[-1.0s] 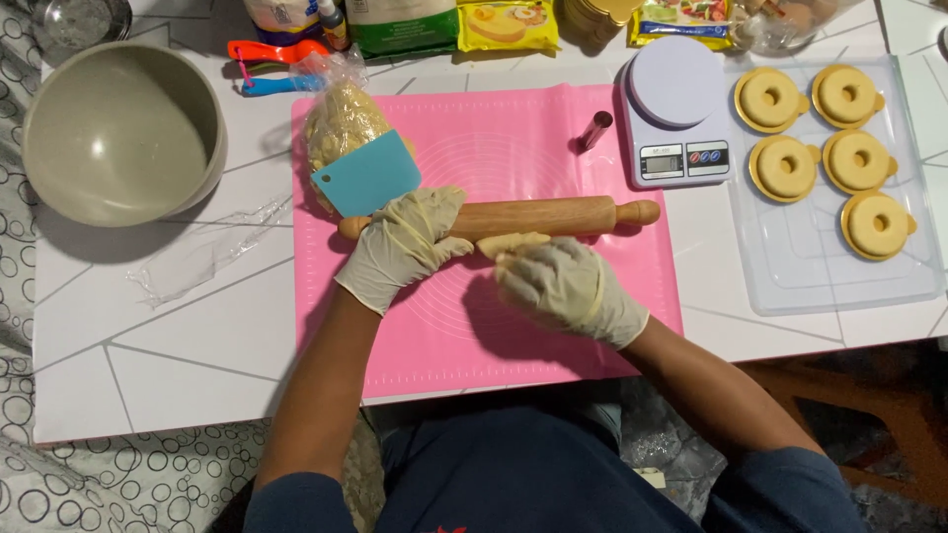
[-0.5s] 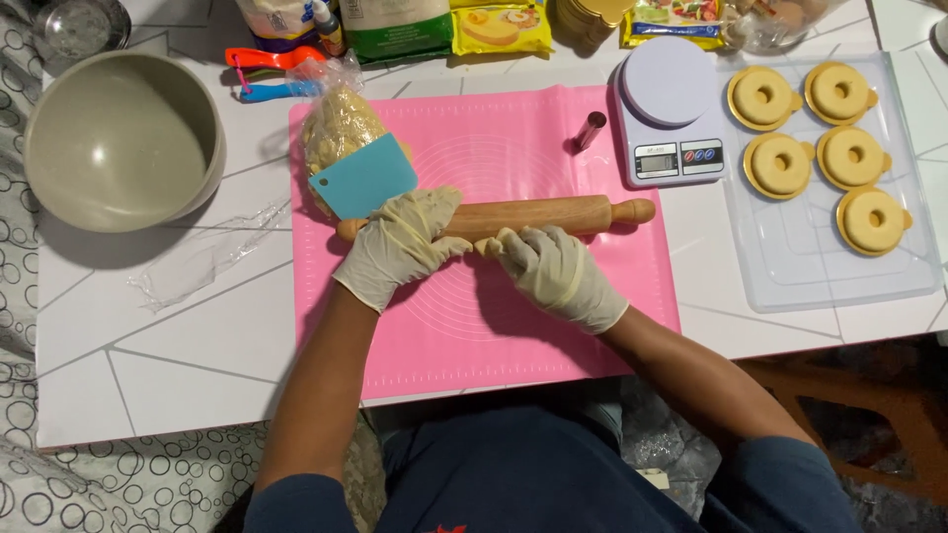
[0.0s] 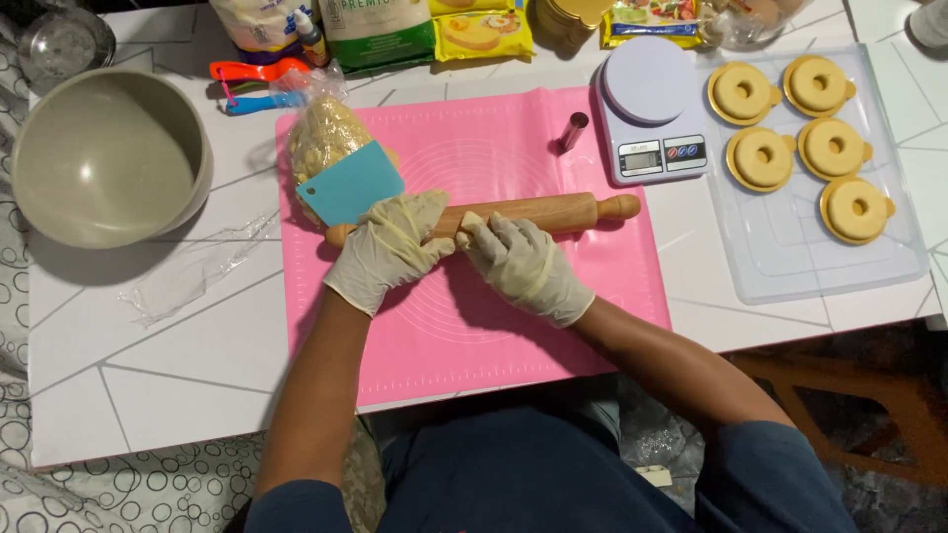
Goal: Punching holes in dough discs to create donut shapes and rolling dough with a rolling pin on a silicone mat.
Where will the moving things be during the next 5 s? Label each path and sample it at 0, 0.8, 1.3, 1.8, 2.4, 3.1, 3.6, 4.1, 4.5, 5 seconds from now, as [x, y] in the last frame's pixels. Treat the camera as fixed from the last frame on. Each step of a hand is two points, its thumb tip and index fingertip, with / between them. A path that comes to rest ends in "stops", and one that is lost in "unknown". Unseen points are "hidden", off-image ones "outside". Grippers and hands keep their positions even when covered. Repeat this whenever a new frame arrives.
wooden rolling pin: [484, 221] [484, 219] [474, 230] [279, 210] [257, 225] [259, 233] stops
small piece of dough: [477, 238] [519, 273] [522, 274] [522, 274] [522, 274] [524, 269] [515, 255] [513, 249] [506, 243] [506, 251]
left hand: [461, 262]/[436, 195] [474, 257]/[432, 197] [466, 266]/[422, 203] [304, 279]/[257, 264] [286, 262]/[241, 273] [383, 262]/[345, 234] [462, 241]/[464, 203] [453, 220]/[451, 189] [462, 228]/[452, 194] [466, 240]/[462, 225]
right hand: [469, 248]/[473, 230] [517, 286]/[507, 273] [570, 234]/[552, 183] [556, 212]/[560, 177] [561, 255]/[535, 224] [509, 280]/[509, 268] [488, 289]/[479, 249] [489, 296]/[482, 246] [483, 292]/[474, 238] [547, 161]/[522, 120]

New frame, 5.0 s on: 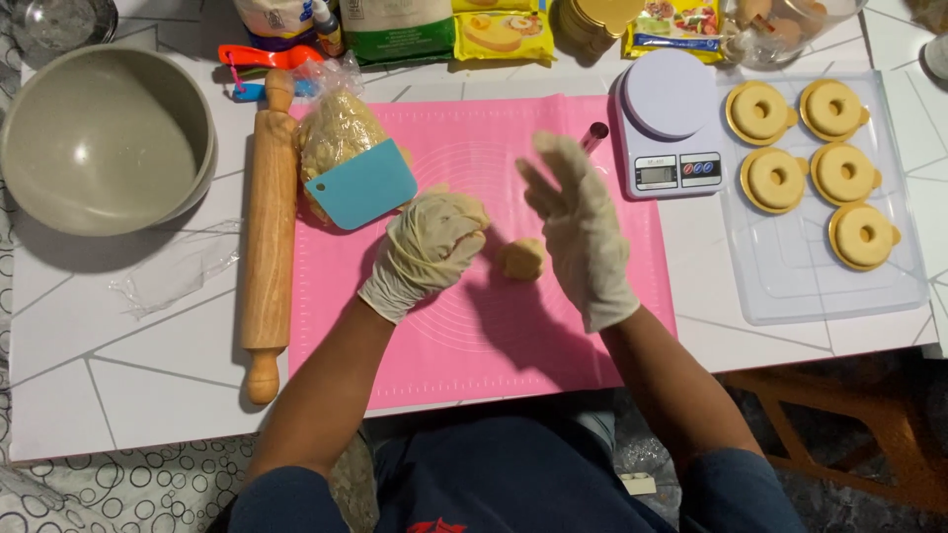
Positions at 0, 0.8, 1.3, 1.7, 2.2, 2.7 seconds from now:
left hand: [479, 246]/[476, 230] [545, 322]/[530, 319] [517, 307]/[511, 296] [476, 248]/[448, 213] [473, 233]/[457, 211] [469, 229]/[460, 234]
right hand: [576, 173]/[551, 129] [675, 170]/[646, 57] [556, 194]/[506, 197] [506, 287]/[501, 242] [513, 274]/[504, 246] [535, 261]/[503, 243]

